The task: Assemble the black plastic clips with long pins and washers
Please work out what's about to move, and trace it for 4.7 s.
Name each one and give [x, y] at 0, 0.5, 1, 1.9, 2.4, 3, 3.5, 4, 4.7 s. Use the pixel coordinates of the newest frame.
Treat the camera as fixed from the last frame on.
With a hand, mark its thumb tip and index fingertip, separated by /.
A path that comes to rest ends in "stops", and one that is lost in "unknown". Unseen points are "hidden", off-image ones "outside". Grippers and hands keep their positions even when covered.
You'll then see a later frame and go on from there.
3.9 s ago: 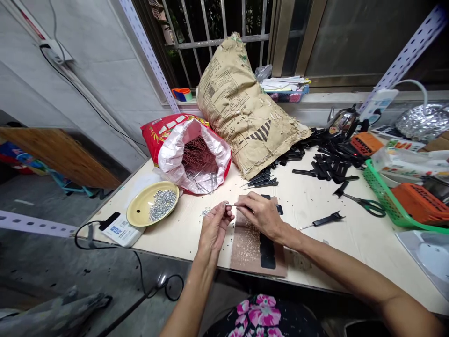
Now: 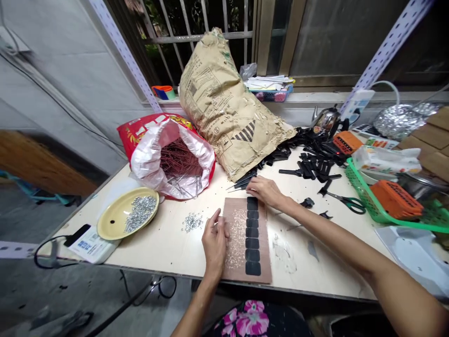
black plastic clip with long pin: hidden [231, 186] [228, 195] [244, 230] [255, 235] [259, 241] [290, 221] [304, 210] [306, 229]
left hand: [220, 218]/[217, 209] [204, 222]/[207, 218] [205, 217]/[207, 216] [213, 214]/[214, 212] [218, 214]/[219, 212] [221, 216]/[223, 213] [234, 218]/[231, 208] unknown
right hand: [250, 190]/[251, 192] [237, 187]/[240, 188] [236, 196]/[229, 193] [227, 217]/[222, 215] [230, 217]/[231, 218] [231, 219]/[231, 220] [257, 211]/[255, 211] [259, 216]/[260, 222] [259, 230]/[260, 233]

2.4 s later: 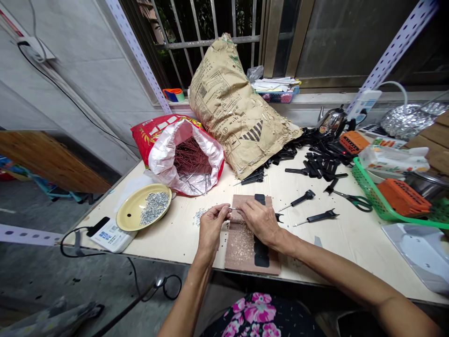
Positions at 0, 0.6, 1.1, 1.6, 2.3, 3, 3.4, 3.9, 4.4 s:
black plastic clip with long pin: [272, 215] [276, 220] [301, 208] [314, 198] [316, 214] [308, 199] stops
black plastic clip with long pin: hidden hidden hidden hidden hidden hidden [247, 180] [245, 194] [225, 187]
left hand: [229, 207]/[230, 206] [232, 209]/[233, 207] [243, 211]/[240, 204] unknown
right hand: [240, 210]/[241, 212] [241, 212]/[241, 213] [265, 206]/[263, 206] [268, 211]/[268, 217] [267, 224]/[268, 227] [266, 190]/[267, 191] [251, 182]/[250, 180] [248, 195]/[240, 189] [235, 158]/[238, 159]

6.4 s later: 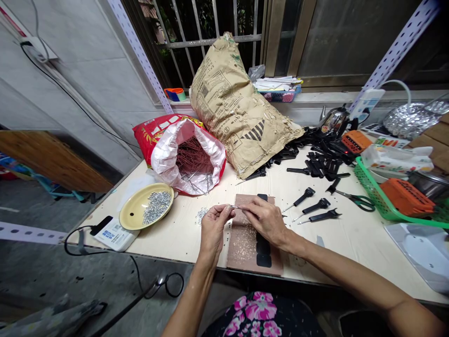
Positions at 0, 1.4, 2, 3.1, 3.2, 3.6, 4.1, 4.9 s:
black plastic clip with long pin: [258, 213] [284, 219] [290, 227] [290, 219] [290, 218] [290, 221] [291, 221] [299, 213]
left hand: [231, 208]/[229, 207] [244, 213]/[242, 214] [250, 212]/[248, 214] stops
right hand: [246, 212]/[239, 208] [253, 215]/[252, 216] [259, 216]/[257, 218] [259, 213]/[259, 214] [261, 212]/[260, 214] [259, 212]/[259, 213] [260, 214]/[260, 216] [272, 216]/[272, 221]

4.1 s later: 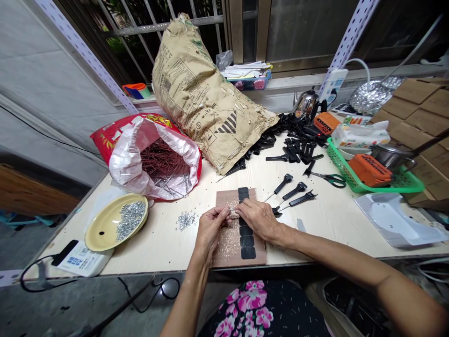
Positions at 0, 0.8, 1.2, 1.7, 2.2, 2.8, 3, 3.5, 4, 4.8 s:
black plastic clip with long pin: [271, 212] [278, 203] [276, 203] [284, 210] [293, 210] [304, 210] stops
black plastic clip with long pin: hidden hidden hidden hidden hidden [229, 162] [230, 179] [220, 217] [230, 239] [239, 243]
right hand: [238, 211]/[239, 212] [251, 210]/[253, 215] [251, 219]/[256, 225] [256, 219]/[259, 220] [224, 180]/[224, 182] [224, 165]/[221, 164] [222, 181]/[217, 180] [210, 219]/[202, 218] [217, 238]/[215, 233] [227, 236]/[227, 236]

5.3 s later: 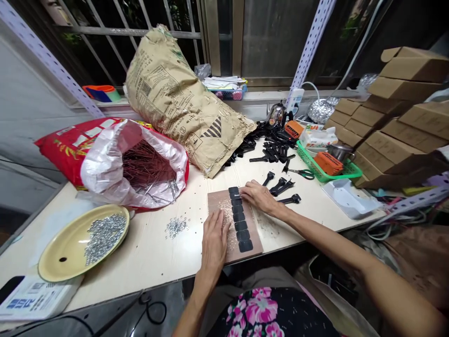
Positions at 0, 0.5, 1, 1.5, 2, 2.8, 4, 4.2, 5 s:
black plastic clip with long pin: [269, 193] [269, 212] [269, 210] [276, 195] [281, 187] stops
bunch of black plastic clips: hidden hidden hidden hidden [244, 161] [244, 181] [228, 179] [225, 180] [224, 177]
left hand: [228, 224]/[226, 211] [226, 223]/[226, 212] [227, 223]/[227, 212] [227, 222]/[228, 212] [241, 182]/[241, 166] [234, 184]/[240, 166] [237, 169]/[237, 173] [235, 170]/[234, 172] [236, 172]/[232, 174]
right hand: [242, 195]/[243, 197] [243, 201]/[240, 198] [244, 220]/[245, 224] [269, 196]/[268, 195] [251, 163]/[250, 165] [250, 167]/[250, 165] [267, 152]/[270, 148] [263, 152]/[265, 154] [272, 148]/[273, 149]

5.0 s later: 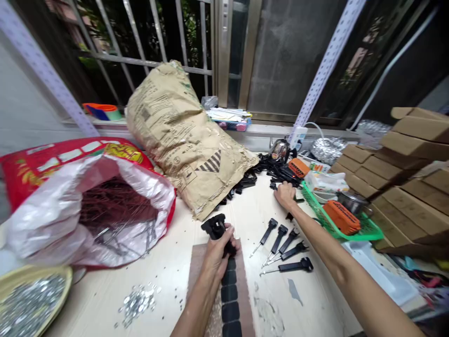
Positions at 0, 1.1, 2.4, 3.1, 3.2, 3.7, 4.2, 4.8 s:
bunch of black plastic clips: [218, 232] outside outside outside outside outside outside outside
long metal pin: hidden hidden hidden hidden [137, 270] outside hidden hidden
left hand: [234, 229]/[229, 227] outside outside outside outside outside outside outside/[98, 336]
right hand: [277, 189]/[278, 190] [138, 259]/[140, 264] outside [147, 283]/[148, 282] [136, 278]/[134, 264] outside/[78, 333] [138, 265]/[139, 271] [100, 314]/[98, 315]

